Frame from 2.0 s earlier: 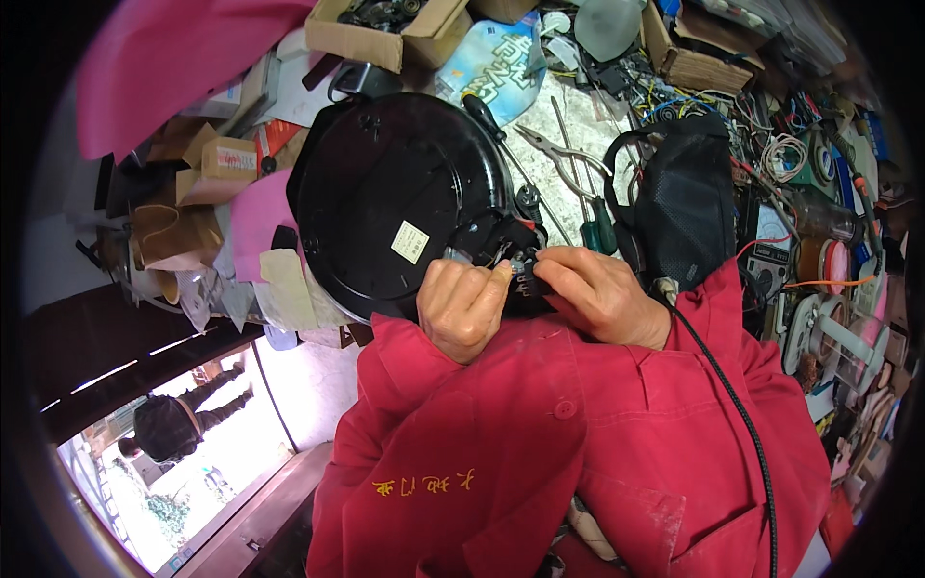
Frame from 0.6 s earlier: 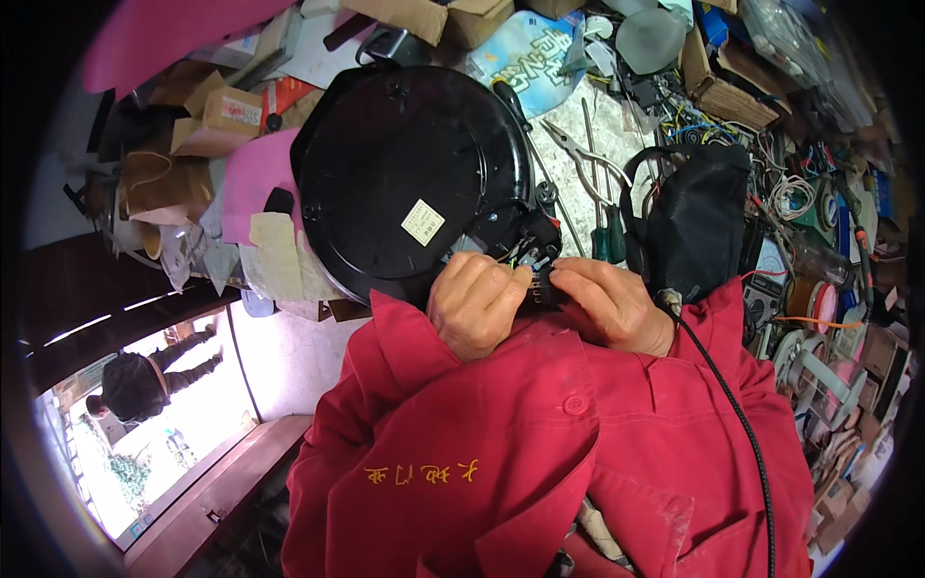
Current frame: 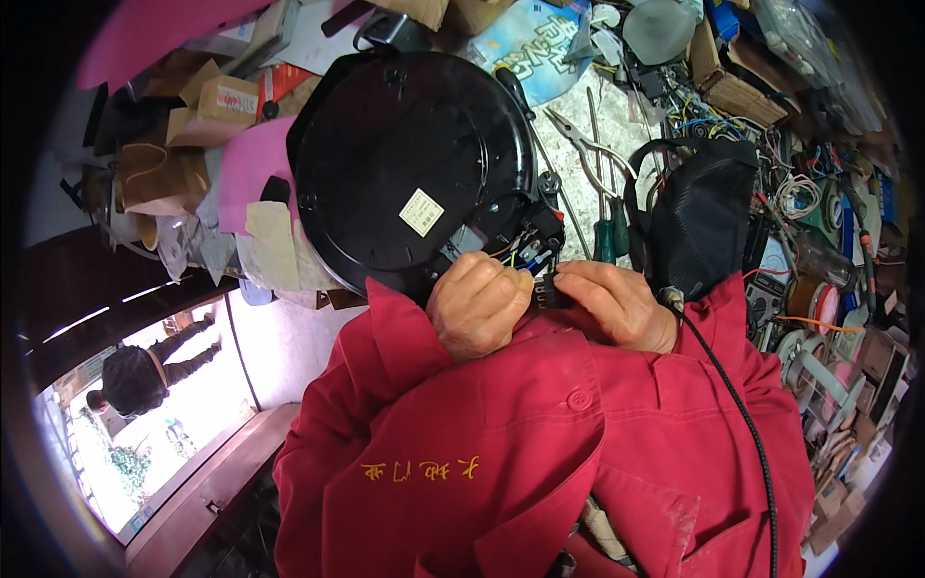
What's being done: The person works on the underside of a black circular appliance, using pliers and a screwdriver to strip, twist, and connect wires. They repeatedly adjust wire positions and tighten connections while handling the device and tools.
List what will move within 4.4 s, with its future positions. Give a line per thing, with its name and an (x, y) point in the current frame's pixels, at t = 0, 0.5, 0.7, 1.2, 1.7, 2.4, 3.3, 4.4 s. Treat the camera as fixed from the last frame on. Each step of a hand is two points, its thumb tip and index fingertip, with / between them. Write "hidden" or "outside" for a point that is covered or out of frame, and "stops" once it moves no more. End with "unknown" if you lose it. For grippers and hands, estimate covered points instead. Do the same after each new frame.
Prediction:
black wired power socket: (546, 289) (544, 289) (547, 294) (543, 286) (552, 266) (539, 271) (538, 276) (535, 282)
left hand: (517, 293)/(528, 276) (516, 291)/(528, 277) (520, 297)/(533, 280) (515, 285)/(531, 271) (502, 271)/(508, 250) (508, 266)/(517, 254) (511, 271)/(516, 264) (505, 282)/(513, 270)
right hand: (568, 300)/(558, 278) (567, 300)/(558, 280) (569, 302)/(560, 283) (567, 298)/(558, 278) (564, 282)/(558, 254) (555, 287)/(548, 263) (561, 290)/(550, 267) (563, 296)/(549, 271)

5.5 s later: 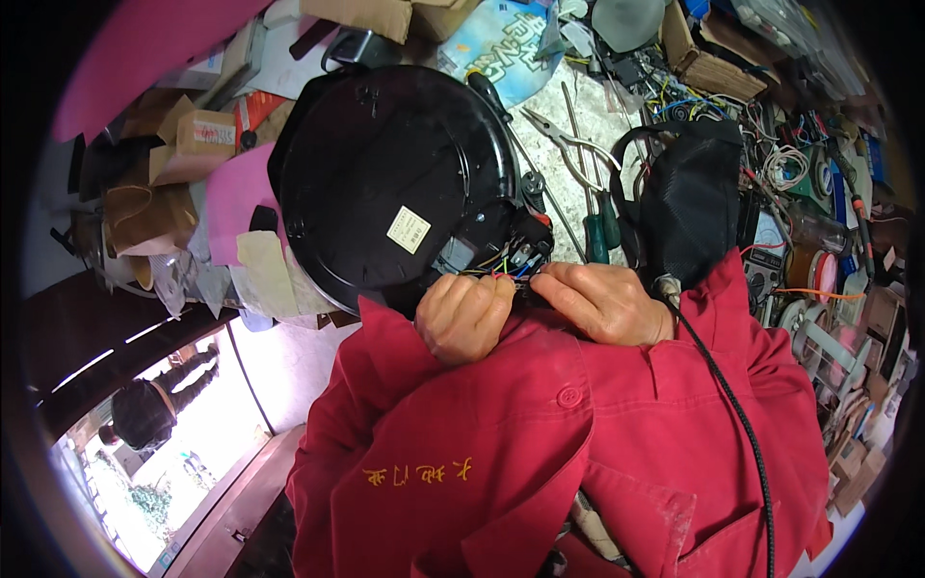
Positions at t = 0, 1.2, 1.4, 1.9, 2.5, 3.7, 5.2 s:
left hand: (501, 288)/(504, 276) (498, 285)/(503, 280) (499, 295)/(504, 281) (498, 297)/(505, 282) (497, 286)/(501, 277) (477, 275)/(480, 269) (471, 290)/(485, 274)
right hand: (553, 299)/(537, 275) (555, 302)/(538, 281) (555, 305)/(538, 282) (550, 306)/(536, 283) (547, 305)/(535, 285) (535, 291)/(528, 275) (532, 301)/(523, 283)

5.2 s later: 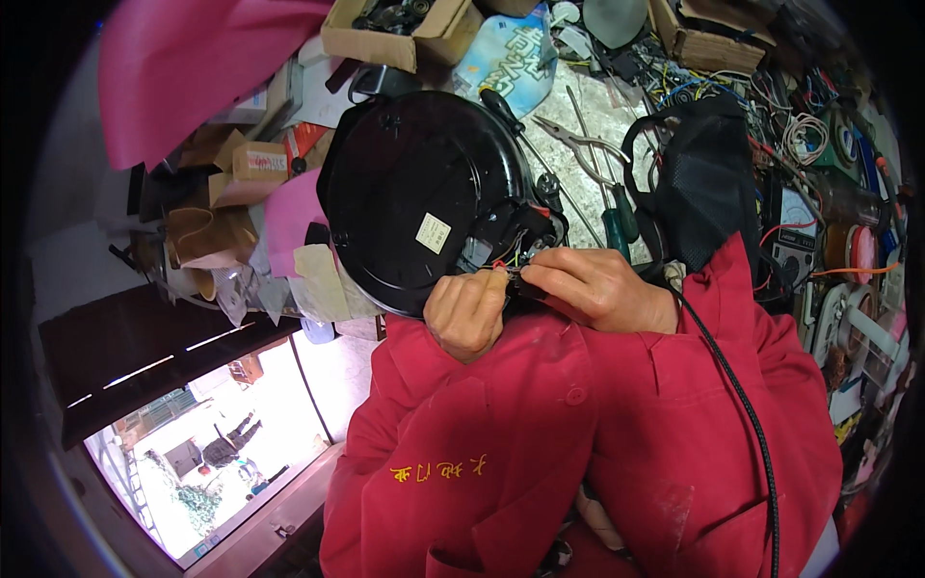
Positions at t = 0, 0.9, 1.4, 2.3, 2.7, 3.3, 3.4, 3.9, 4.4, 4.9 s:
black wired power socket: (523, 280) (538, 287) (538, 287) (542, 289) (562, 255) (571, 244) (575, 241) (567, 239) (531, 222) (511, 221)
black switch with red rocker: (536, 220) (536, 220) (536, 220) (536, 220) (536, 220) (536, 220) (536, 220) (536, 220) (524, 217) (512, 215)
left hand: (491, 285)/(501, 269) (513, 280)/(514, 276) (513, 281)/(516, 270) (517, 285)/(519, 272) (489, 261)/(484, 248) (492, 261)/(490, 250) (487, 253)/(484, 242) (481, 218)/(480, 212) (484, 228)/(495, 212) (512, 240)/(494, 206)
right hand: (544, 292)/(531, 273) (558, 296)/(538, 275) (558, 294)/(540, 274) (559, 294)/(543, 275) (572, 271)/(550, 242) (580, 264)/(559, 236) (583, 262)/(562, 234) (582, 257)/(563, 228) (544, 236)/(522, 206) (524, 234)/(503, 202)

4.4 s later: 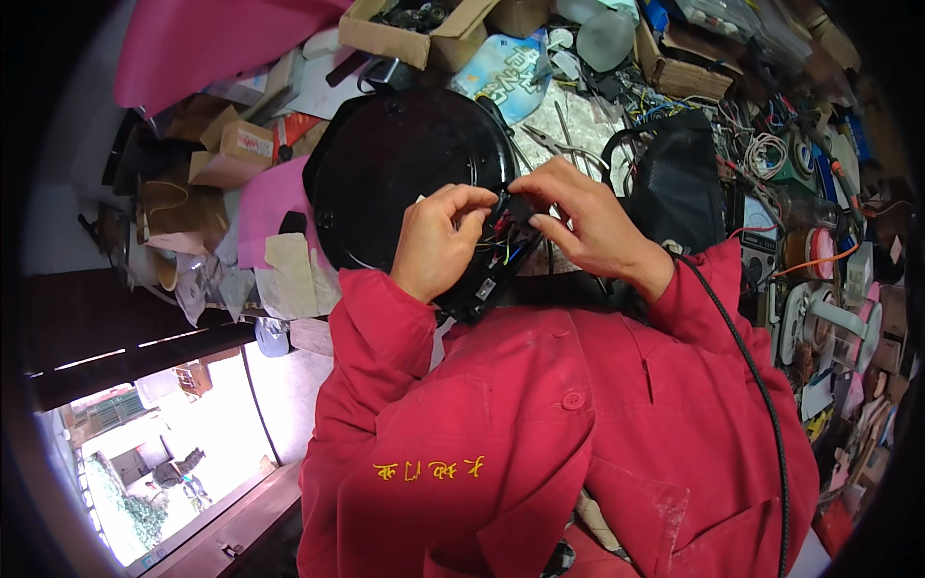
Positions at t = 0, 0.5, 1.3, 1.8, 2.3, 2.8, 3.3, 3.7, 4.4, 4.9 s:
black wired power socket: (520, 211) (501, 210) (523, 203) (523, 203) (522, 200) (535, 203) (541, 209) (533, 200) (529, 201) (523, 202)
black switch with red rocker: (519, 199) (508, 197) (470, 190) (469, 190) (476, 194) (486, 195) (492, 194) (485, 193) (489, 187) (493, 192)
left hand: (476, 213)/(488, 199) (502, 226)/(487, 193) (470, 199)/(460, 196) (467, 199)/(462, 198) (479, 206)/(464, 204) (494, 211)/(475, 204) (498, 210)/(478, 203) (493, 206)/(475, 201) (489, 198)/(473, 193) (490, 211)/(481, 195)
right hand: (535, 222)/(518, 190) (515, 219)/(499, 186) (559, 199)/(547, 181) (552, 203)/(539, 180) (535, 202)/(541, 186) (552, 214)/(542, 196) (559, 220)/(544, 194) (546, 203)/(544, 199) (534, 197)/(542, 208) (527, 199)/(551, 213)

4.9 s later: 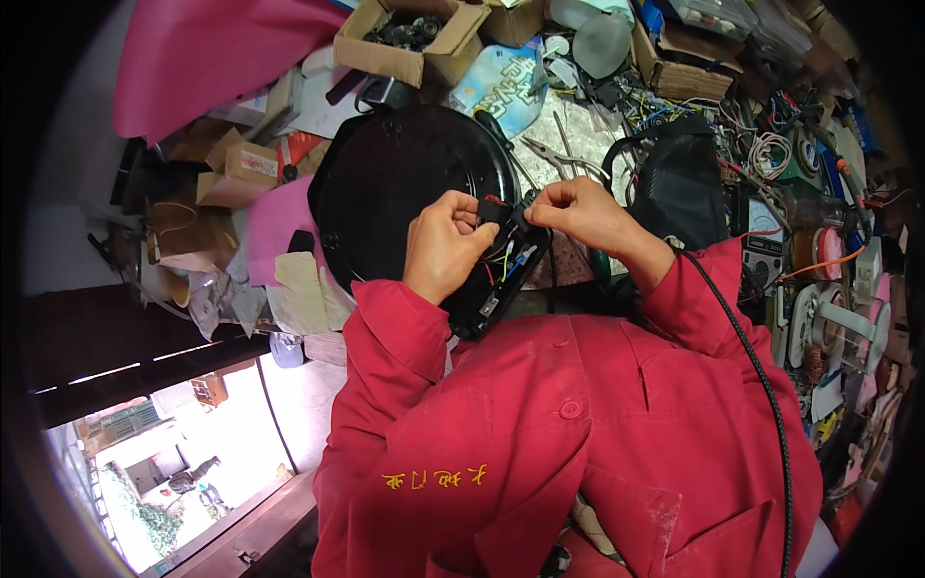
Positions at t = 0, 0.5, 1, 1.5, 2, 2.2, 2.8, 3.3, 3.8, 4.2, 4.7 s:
black switch with red rocker: (493, 210) (502, 212) (498, 232) (497, 223) (501, 211) (508, 207) (494, 196) (490, 201) stops
left hand: (491, 228)/(481, 212) (477, 226)/(484, 207) (481, 251)/(476, 230) (478, 240)/(475, 220) (485, 221)/(484, 215) (492, 219)/(489, 209) (480, 211)/(473, 202) (477, 214)/(468, 212) (504, 237)/(498, 235) (499, 232)/(492, 237) (494, 233)/(491, 234)
right hand: (527, 215)/(551, 227) (527, 220)/(546, 228) (524, 260)/(531, 239) (525, 258)/(531, 232) (538, 252)/(547, 238) (539, 241)/(545, 230) (531, 206)/(540, 217) (524, 206)/(541, 220) (525, 214)/(541, 226) (529, 193)/(548, 212) (604, 237)/(605, 235)

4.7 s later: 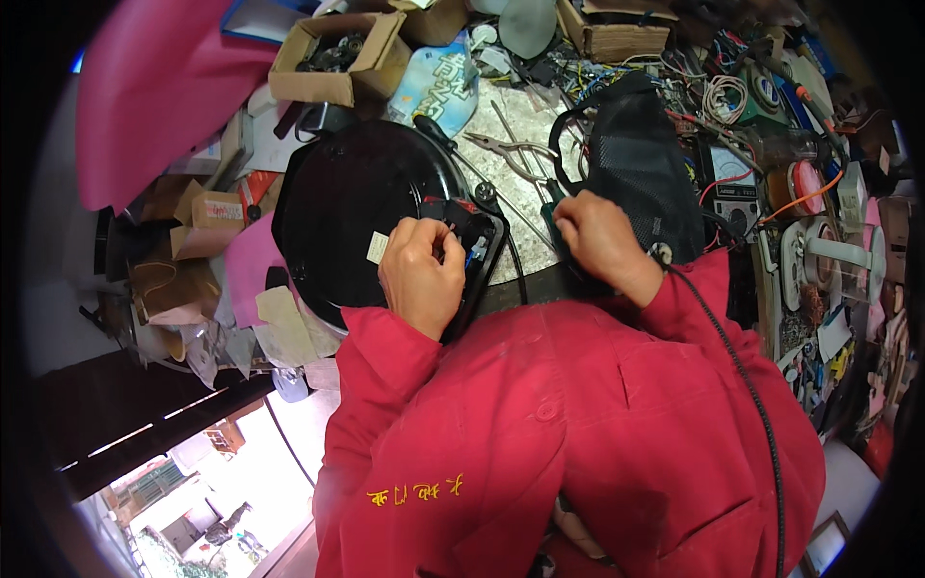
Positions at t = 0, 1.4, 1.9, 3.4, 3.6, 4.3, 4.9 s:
long green-handled screwdriver: (541, 195) (587, 237) (575, 285) (566, 290) (568, 288) (577, 281) (578, 266)
right hand: (564, 217)/(564, 215) (624, 279)/(633, 271) (651, 347)/(648, 313) (640, 354)/(637, 325) (643, 350)/(640, 320) (653, 334)/(647, 308) (657, 311)/(653, 284)

